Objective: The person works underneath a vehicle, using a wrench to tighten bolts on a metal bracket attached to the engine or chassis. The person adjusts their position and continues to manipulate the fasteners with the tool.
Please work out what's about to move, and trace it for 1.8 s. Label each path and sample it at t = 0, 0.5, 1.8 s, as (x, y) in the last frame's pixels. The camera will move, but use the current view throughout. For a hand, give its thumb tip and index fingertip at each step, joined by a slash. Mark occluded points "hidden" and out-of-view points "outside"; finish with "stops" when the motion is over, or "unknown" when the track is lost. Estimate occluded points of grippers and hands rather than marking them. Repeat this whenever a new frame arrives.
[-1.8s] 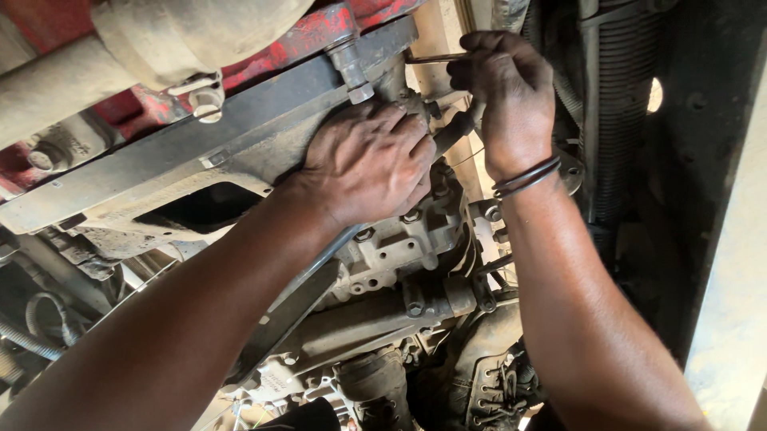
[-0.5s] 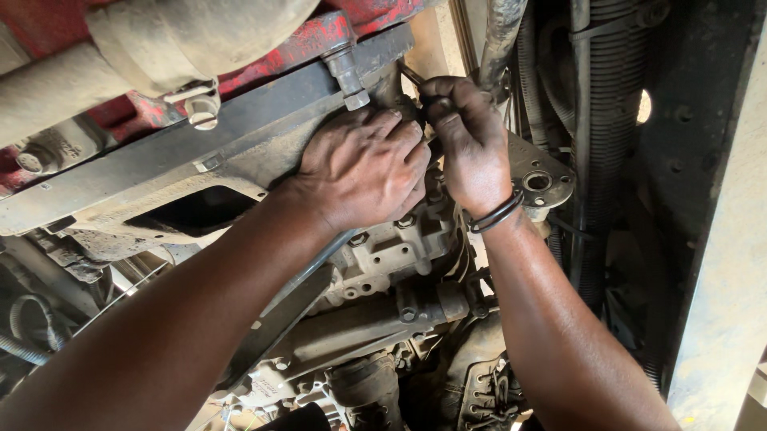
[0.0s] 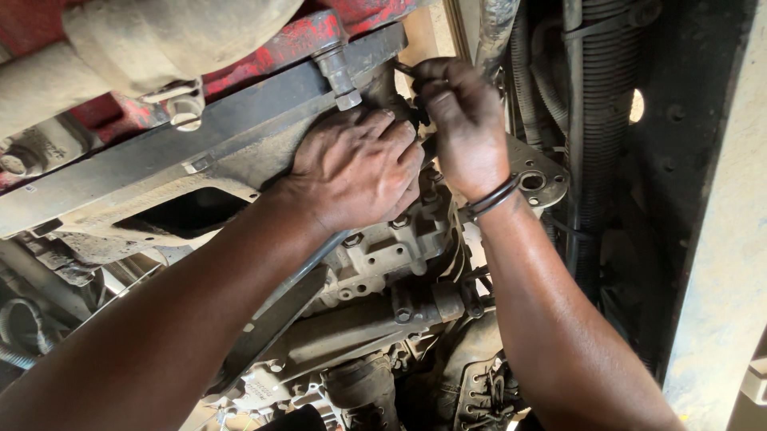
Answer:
left hand: (411, 191)/(400, 157) (419, 138)/(423, 110) (524, 91)/(482, 87)
right hand: (432, 83)/(418, 74) (434, 84)/(429, 67) (434, 156)/(451, 130)

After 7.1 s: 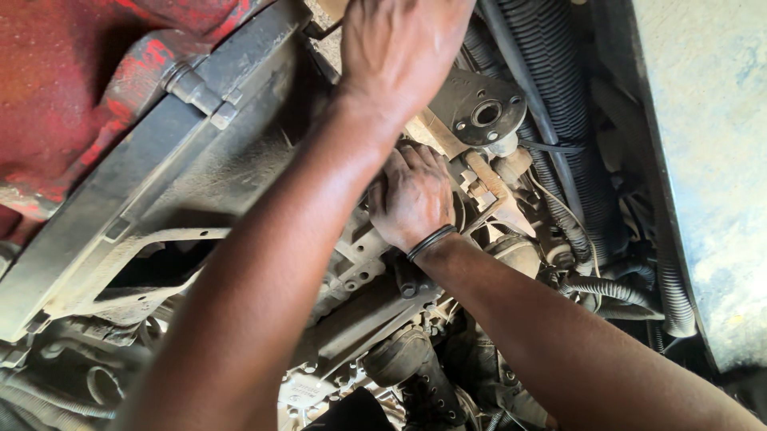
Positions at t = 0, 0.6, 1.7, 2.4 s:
left hand: outside/(436, 8) (414, 5)/outside (317, 80)/(306, 78) (332, 54)/(312, 52)
right hand: (379, 184)/(385, 157) (357, 194)/(374, 154) (376, 184)/(384, 157) (376, 183)/(384, 154)

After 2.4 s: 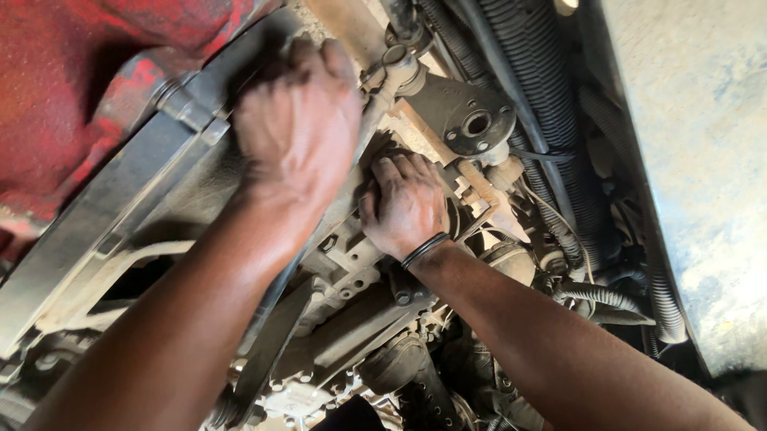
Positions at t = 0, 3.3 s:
right hand: (371, 192)/(378, 164) (375, 151)/(373, 138)

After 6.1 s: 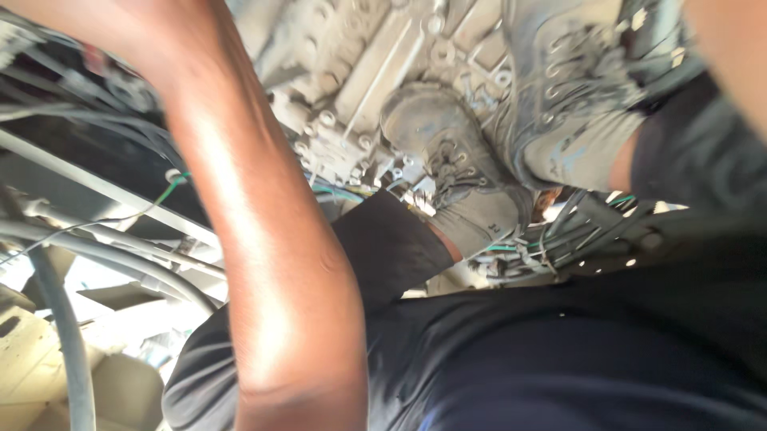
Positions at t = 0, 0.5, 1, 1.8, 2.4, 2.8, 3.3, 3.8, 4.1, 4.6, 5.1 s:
silver ring wrench: hidden (323, 159) (357, 208) (260, 73) outside outside (295, 428) (332, 390) (331, 389) hidden hidden

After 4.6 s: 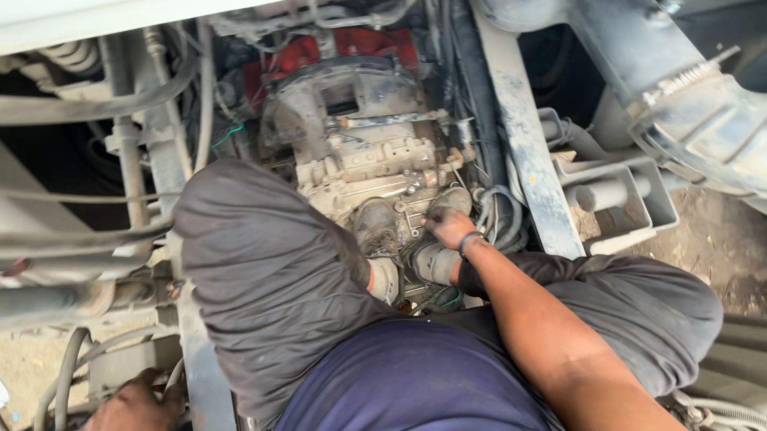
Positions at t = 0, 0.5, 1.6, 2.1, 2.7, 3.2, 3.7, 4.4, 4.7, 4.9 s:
long dark metal linkage tube: (441, 54) (441, 54) (441, 54) (446, 13) (448, 13) (448, 14) (443, 18) (441, 6) (448, 5) (455, 4)
left hand: (178, 399)/(170, 392) (351, 240)/(337, 217) (417, 17)/(413, 22) (433, 2)/(424, 14) outside/(422, 6) outside/(416, 10) outside outside outside outside
right hand: (422, 222)/(431, 222) (438, 207)/(444, 209) (500, 122)/(533, 105) (512, 127)/(545, 111) stops

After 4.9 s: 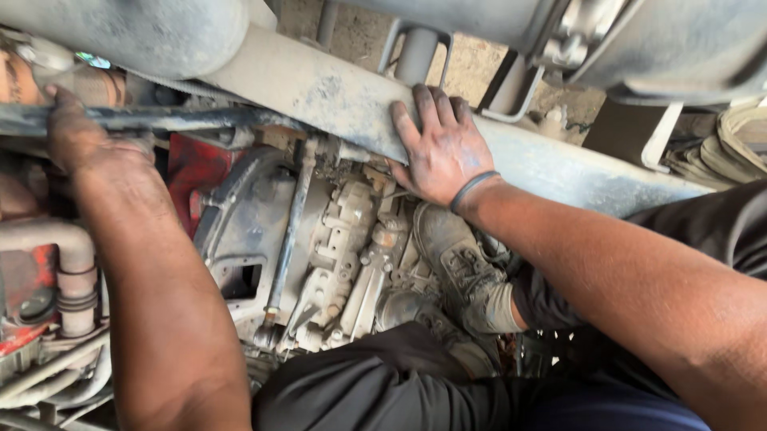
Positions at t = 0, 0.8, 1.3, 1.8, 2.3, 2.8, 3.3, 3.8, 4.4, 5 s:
long dark metal linkage tube: (150, 120) (141, 134) (129, 121) (118, 110) (171, 107) stops
left hand: (60, 85)/(84, 92) (10, 120)/(33, 140) (22, 141)/(29, 149) (18, 109)/outside (154, 120)/(80, 102) (323, 145)/(312, 138) (310, 158)/(303, 157) (311, 166)/(304, 168) (313, 139)/(326, 123) (320, 138)/(333, 122)

